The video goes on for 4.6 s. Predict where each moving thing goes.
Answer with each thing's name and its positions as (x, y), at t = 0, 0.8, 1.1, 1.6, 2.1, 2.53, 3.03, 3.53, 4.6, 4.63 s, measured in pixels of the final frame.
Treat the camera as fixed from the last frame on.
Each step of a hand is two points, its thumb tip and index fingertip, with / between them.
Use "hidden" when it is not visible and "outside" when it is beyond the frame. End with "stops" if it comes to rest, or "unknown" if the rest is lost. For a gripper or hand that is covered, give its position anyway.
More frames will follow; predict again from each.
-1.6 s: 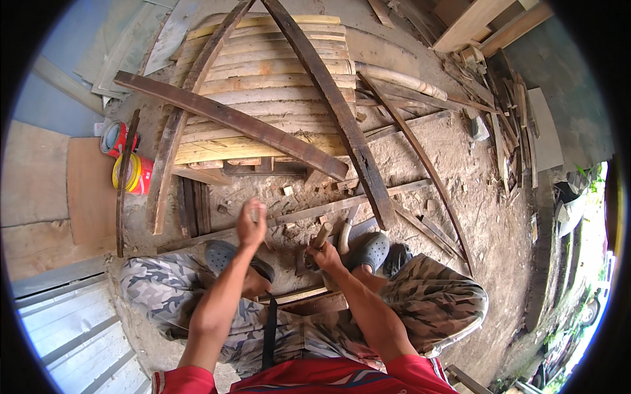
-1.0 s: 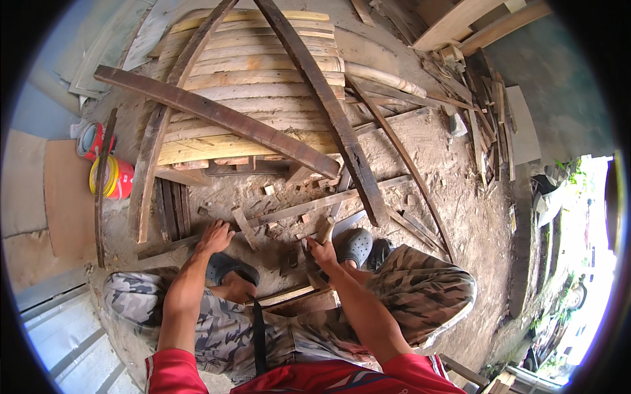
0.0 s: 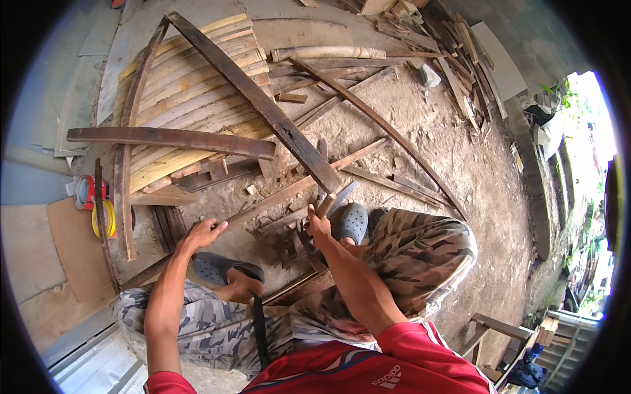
claw hammer with wooden handle: (324, 207) (326, 225) (314, 246) (317, 241) (321, 239) (314, 249) (318, 236) (318, 236) (314, 244) (314, 243)
long thin wooden strip: (264, 205) (250, 205) (256, 209) (243, 225) (238, 233) (247, 229) (255, 221) (250, 220) (238, 233) (238, 232)
machete with pale curved handle: (322, 158) (322, 158) (322, 158) (322, 158) (322, 158) (322, 158) (326, 175) (351, 170) (361, 186) (361, 186)
left hand: (226, 223)/(214, 223) (218, 226)/(205, 230) (220, 245)/(204, 239) (213, 258)/(195, 254) (188, 268)/(183, 265) (237, 251)/(229, 233) (231, 244)/(225, 237) stops
right hand: (309, 205)/(309, 218) (323, 219)/(334, 212) (317, 245)/(322, 239) (316, 246)/(327, 248) (317, 248)/(329, 252) (312, 241)/(329, 245) (317, 214)/(328, 212) (318, 202)/(327, 205) (321, 238)/(327, 233) (322, 243)/(328, 236)

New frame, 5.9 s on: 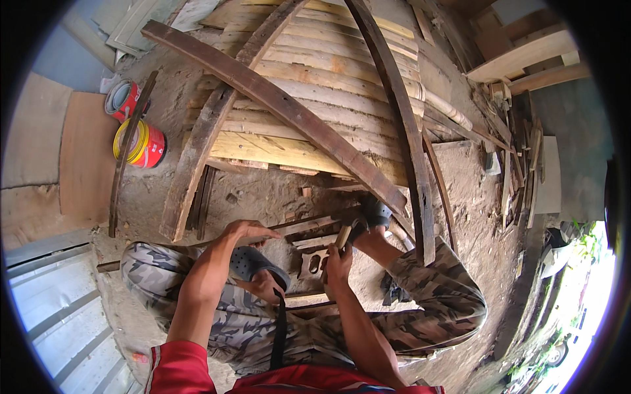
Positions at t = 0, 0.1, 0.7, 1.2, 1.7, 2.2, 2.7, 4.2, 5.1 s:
claw hammer with wooden handle: (342, 237) (345, 235) (341, 235) (331, 230) (345, 235) (342, 229) (343, 221) (364, 238) (330, 227)
long thin wooden strip: (258, 236) (257, 241) (253, 242) (253, 245) (252, 246) (251, 250) (252, 248) (252, 252) (254, 247)
left hand: (282, 239)/(263, 246) (280, 247)/(263, 253) (272, 249)/(260, 245) (271, 250)/(262, 244) (270, 252)/(262, 249) (272, 252)/(264, 249) (274, 250)/(268, 247) (269, 248)/(266, 249) (266, 252)/(263, 251)
right hand: (332, 244)/(337, 242) (334, 240)/(339, 237) (324, 240)/(335, 234) (322, 237)/(328, 232) (331, 239)/(341, 232) (333, 240)/(345, 226) (337, 233)/(347, 222) (347, 239)/(352, 235) (322, 236)/(325, 238)

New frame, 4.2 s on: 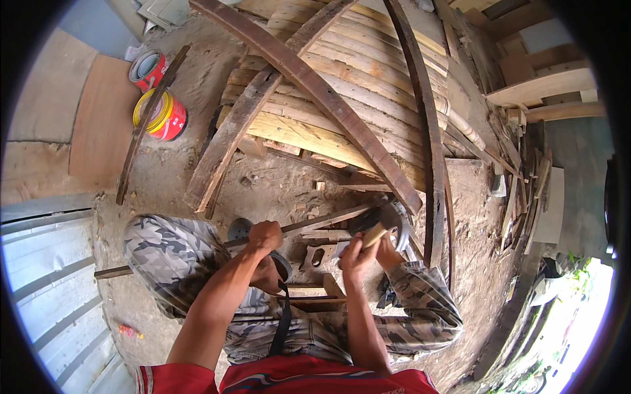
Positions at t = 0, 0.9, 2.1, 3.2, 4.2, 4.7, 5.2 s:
claw hammer with wooden handle: (373, 237) (340, 223) (360, 239) (371, 248) (365, 237) (349, 235) (372, 237)
long thin wooden strip: (258, 237) (262, 233) (258, 233) (272, 223) (263, 232) stops
right hand: (356, 236)/(360, 234) (331, 231)/(333, 234) (349, 244)/(350, 249) (363, 246)/(359, 253) (355, 237)/(352, 244) (341, 236)/(338, 244) (362, 236)/(360, 242)

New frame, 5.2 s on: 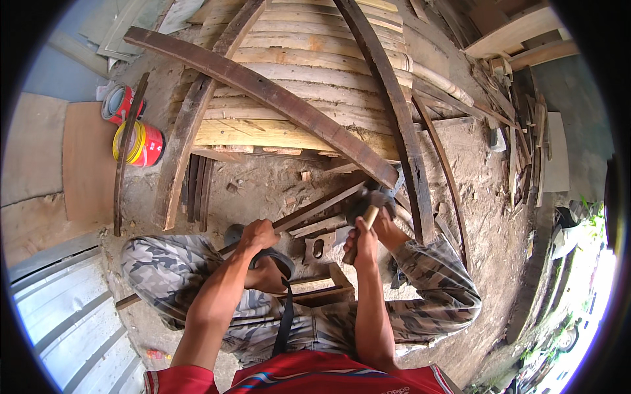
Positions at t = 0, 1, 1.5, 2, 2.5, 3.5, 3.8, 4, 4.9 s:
claw hammer with wooden handle: (368, 219) (341, 222) (342, 225) (348, 216) (336, 212) (341, 194) (330, 202) (345, 194) (350, 206)
long thin wooden strip: (256, 235) (264, 233) (261, 240) (266, 244) stops
left hand: (277, 237)/(269, 234) (280, 235)/(270, 240) (282, 239)/(270, 245) (287, 242)/(274, 250) (290, 245)/(279, 253) (287, 246)/(276, 252) (287, 247)/(276, 253) (286, 248)/(276, 253) (285, 244)/(279, 243)
right hand: (357, 219)/(356, 226) (330, 226)/(337, 220) (332, 230)/(339, 218) (337, 221)/(342, 215) (336, 224)/(342, 216) (337, 207)/(346, 202) (332, 216)/(341, 213) (337, 212)/(347, 212) (345, 206)/(344, 212)

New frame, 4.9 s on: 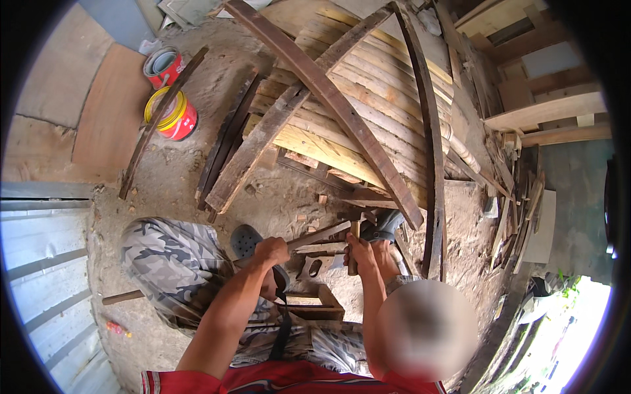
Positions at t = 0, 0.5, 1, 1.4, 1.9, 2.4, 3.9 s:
claw hammer with wooden handle: (354, 234) (355, 239) (361, 238) (358, 243) (346, 240) (348, 245) (331, 239)
right hand: (350, 233)/(347, 239) (354, 239)/(355, 249) (352, 241)/(351, 247) (349, 252)/(356, 253) (335, 250)/(350, 240) (337, 251)/(346, 246) (334, 252)/(342, 247)

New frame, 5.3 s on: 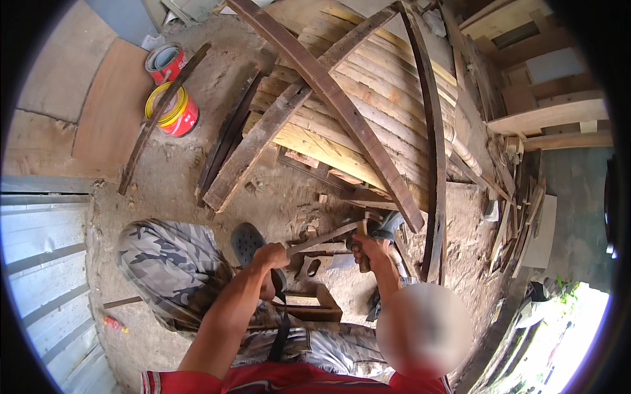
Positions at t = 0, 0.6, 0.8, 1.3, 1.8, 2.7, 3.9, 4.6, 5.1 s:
claw hammer with wooden handle: (362, 234) (357, 243) (350, 242) (353, 240) (364, 247) (338, 244) (335, 232) (342, 239) (341, 242)
right hand: (353, 236)/(354, 242) (348, 251)/(354, 255) (337, 248)/(342, 249) (341, 245)/(341, 250) (352, 247)/(352, 250) (331, 257)/(339, 254) (333, 249)/(341, 244) (340, 248)/(347, 247) (337, 254)/(345, 250)

